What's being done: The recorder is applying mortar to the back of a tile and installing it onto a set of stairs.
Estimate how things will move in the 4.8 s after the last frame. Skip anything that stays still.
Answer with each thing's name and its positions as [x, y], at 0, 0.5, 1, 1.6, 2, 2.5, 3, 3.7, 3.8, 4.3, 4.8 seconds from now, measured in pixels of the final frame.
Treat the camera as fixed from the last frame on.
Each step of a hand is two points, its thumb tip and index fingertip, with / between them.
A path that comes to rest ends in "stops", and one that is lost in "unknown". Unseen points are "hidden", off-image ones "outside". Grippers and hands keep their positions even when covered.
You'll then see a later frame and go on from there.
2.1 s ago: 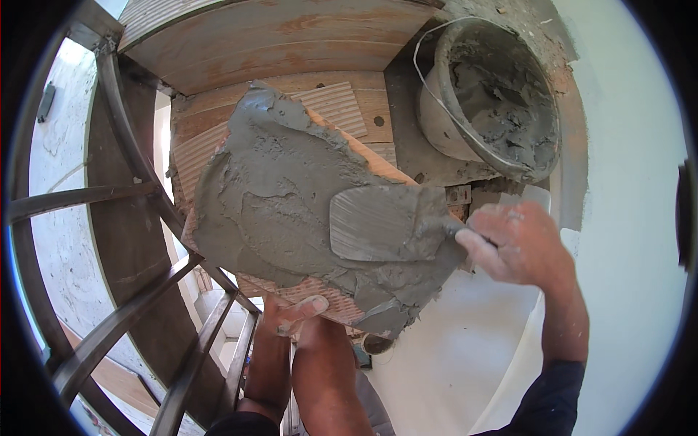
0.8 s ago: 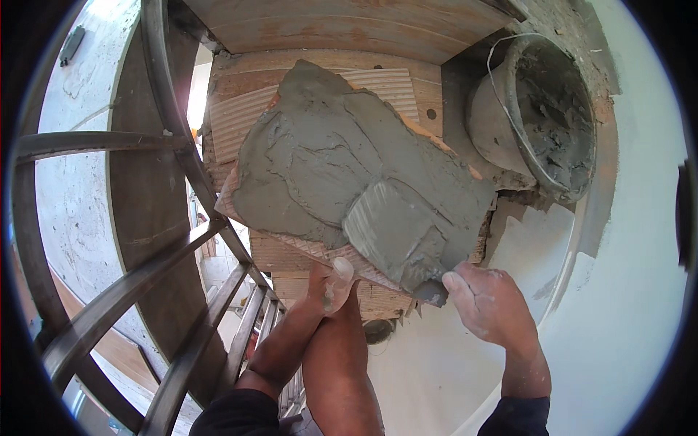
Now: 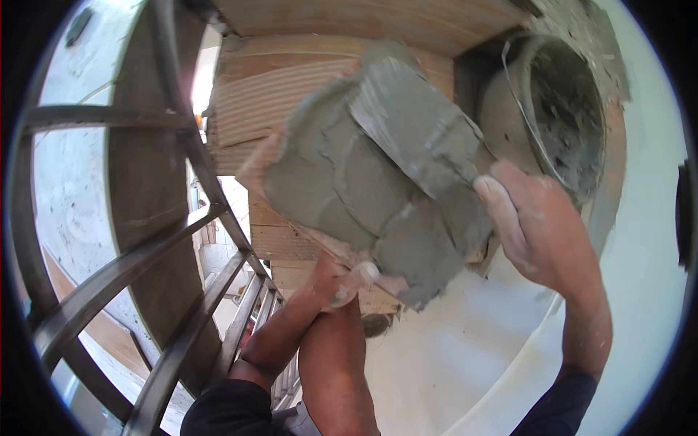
mortar-coated rectangular tile: [369, 180] [341, 160] [367, 172] [363, 171] [377, 174] [408, 206] [387, 190] [360, 188] [340, 178] [332, 172] [327, 173]
wooden-handled trowel: [447, 153] [453, 261] [464, 255] [507, 270] [486, 262] [449, 126] [524, 122] [545, 135] [583, 154] [564, 101] [577, 147]
left hand: [360, 268]/[362, 268] [325, 229]/[322, 221] [312, 226]/[327, 189] [301, 219]/[327, 185] [311, 236]/[322, 221] [375, 293]/[382, 243] [370, 287]/[367, 240] [332, 288]/[335, 246] [299, 277]/[302, 239] [291, 241]/[282, 202] [279, 233]/[283, 197]
right hand: [490, 200]/[507, 210] [477, 299]/[489, 298] [501, 279]/[510, 277] [523, 292]/[528, 295] [520, 271]/[536, 265] [512, 145]/[541, 159] [570, 155]/[576, 176] [593, 200]/[595, 208] [604, 221]/[607, 210] [574, 138]/[573, 146] [604, 200]/[610, 196]

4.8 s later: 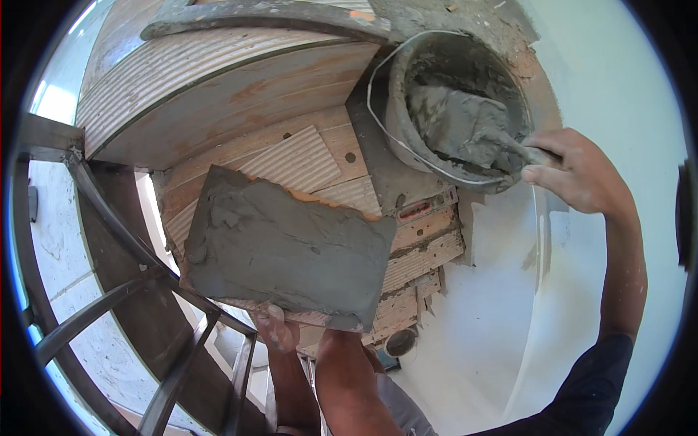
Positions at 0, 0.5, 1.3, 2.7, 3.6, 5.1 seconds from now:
mortar-coated rectangular tile: [286, 251] [282, 254] [288, 250] [285, 251] [270, 248] [263, 247]
wooden-handled trowel: [485, 136] [518, 269] [492, 194] [500, 246] [441, 249] [398, 226]
left hand: [268, 315]/[260, 284] [250, 318]/[256, 281] [238, 315]/[256, 284] [235, 307]/[253, 276] [223, 294]/[245, 259] [226, 291]/[245, 261]
right hand: [532, 175]/[540, 162] [537, 294]/[543, 284] [508, 193]/[512, 193] [505, 286]/[497, 274] [430, 277]/[416, 262] [388, 256]/[387, 252]

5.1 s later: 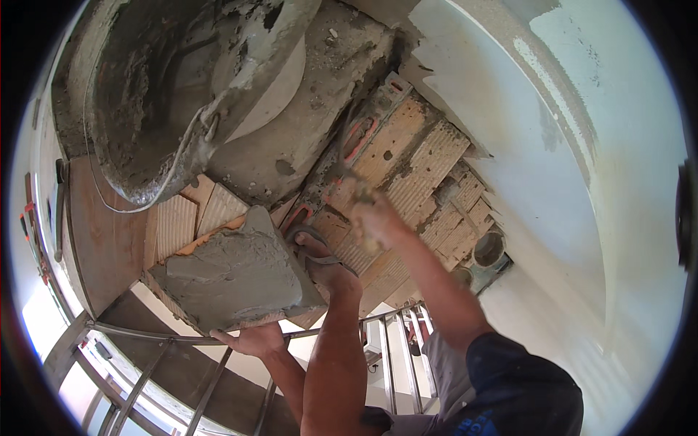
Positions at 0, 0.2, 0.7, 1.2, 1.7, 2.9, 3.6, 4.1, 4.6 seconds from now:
mortar-coated rectangular tile: [231, 275] [232, 276] [237, 275] [234, 275] [234, 271] [251, 261] [256, 257] [249, 269] [247, 268]
wooden-handled trowel: [347, 169] [333, 198] [388, 123] [345, 183] [320, 226] [197, 55] [158, 42] [389, 226] [382, 169]
left hand: [213, 330]/[228, 292] [211, 333]/[225, 295] [214, 331]/[227, 294] [213, 333]/[227, 294] [220, 330]/[233, 291] [239, 323]/[247, 289] [241, 322]/[248, 291] [229, 329]/[239, 292] [227, 332]/[237, 293]
right hand: [353, 211]/[353, 206] [345, 248]/[345, 242] [392, 165]/[395, 166] [357, 227]/[359, 227] [306, 228]/[319, 242] unknown

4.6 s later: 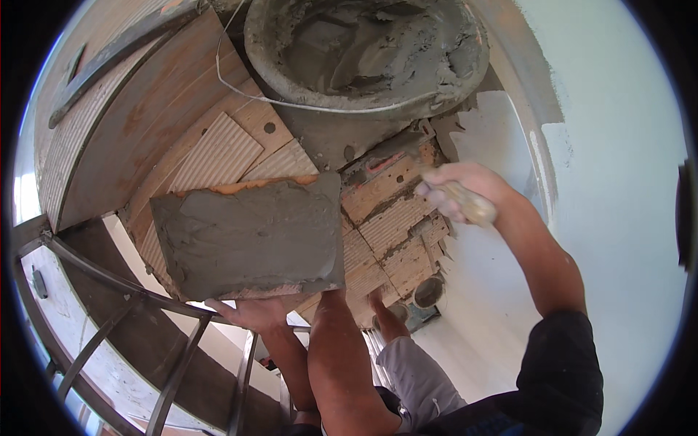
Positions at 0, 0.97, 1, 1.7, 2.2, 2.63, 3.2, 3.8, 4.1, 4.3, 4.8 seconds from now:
wooden-handled trowel: [434, 180] [396, 210] [391, 208] [574, 170] [454, 44] [418, 49] [508, 159] [364, 204] [373, 203] [389, 193] [383, 200]
right hand: [424, 181]/[420, 194] [406, 240]/[399, 243] [400, 235]/[393, 240] [593, 232]/[591, 205] [530, 49]/[536, 22] [486, 68]/[518, 53] [521, 229]/[515, 219] [372, 231]/[377, 238] [369, 212]/[378, 226] [400, 217]/[407, 231] [391, 226]/[394, 234]

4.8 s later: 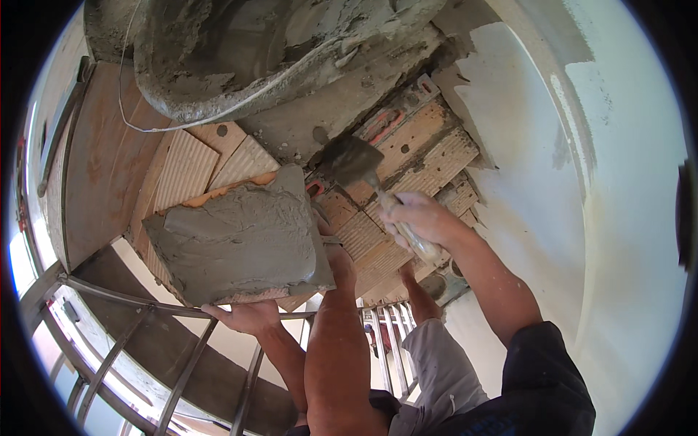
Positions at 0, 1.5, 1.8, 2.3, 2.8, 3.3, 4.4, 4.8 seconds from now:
mortar-coated rectangular tile: [240, 242] [226, 246] [238, 246] [236, 240] [248, 239] [251, 230] [254, 238] [350, 230]
wooden-handled trowel: [371, 183] [334, 202] [362, 208] [383, 169] [491, 229] outside outside outside
left hand: [201, 308]/[217, 269] [197, 310]/[214, 269] [201, 314]/[214, 272] [210, 306]/[216, 273] [223, 305]/[229, 275] [220, 303]/[224, 272] [277, 308]/[274, 297] [254, 308]/[266, 278]
right hand: [382, 214]/[389, 221] [366, 246]/[363, 211] [380, 255]/[369, 227] [383, 212]/[370, 189] [493, 320]/[493, 270] outside [290, 292]/[282, 285] [403, 296]/[393, 279]

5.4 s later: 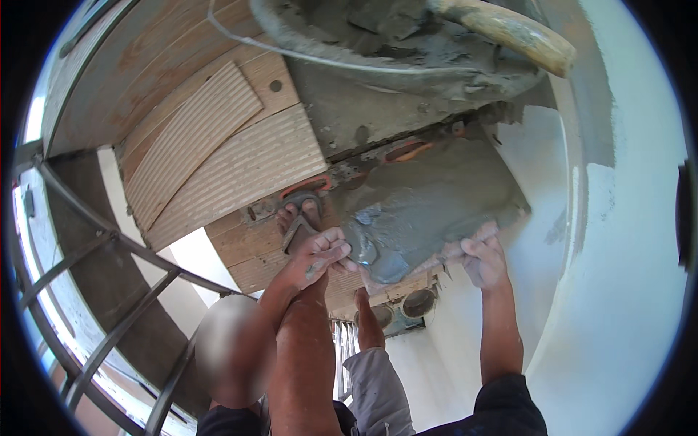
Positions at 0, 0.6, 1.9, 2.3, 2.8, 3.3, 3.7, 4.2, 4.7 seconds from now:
mortar-coated rectangular tile: [425, 207] [415, 186] [422, 163] [426, 159] [425, 153] [410, 139] [411, 142] [416, 137] [413, 136]
left hand: [346, 246]/[350, 250] [333, 210]/[337, 213] [278, 217]/[277, 211] [303, 213]/[294, 196] [336, 197]/[329, 187] [324, 185]/[322, 183] [319, 215]/[313, 188] [320, 176]/[330, 164] [317, 177]/[327, 159]
right hand: [466, 243]/[464, 218] [462, 161]/[452, 171] [456, 139]/[448, 147] [455, 136]/[447, 145] [446, 133]/[434, 142] [436, 119]/[424, 127] [441, 118]/[428, 125] [446, 112]/[434, 118] [424, 160]/[410, 162]

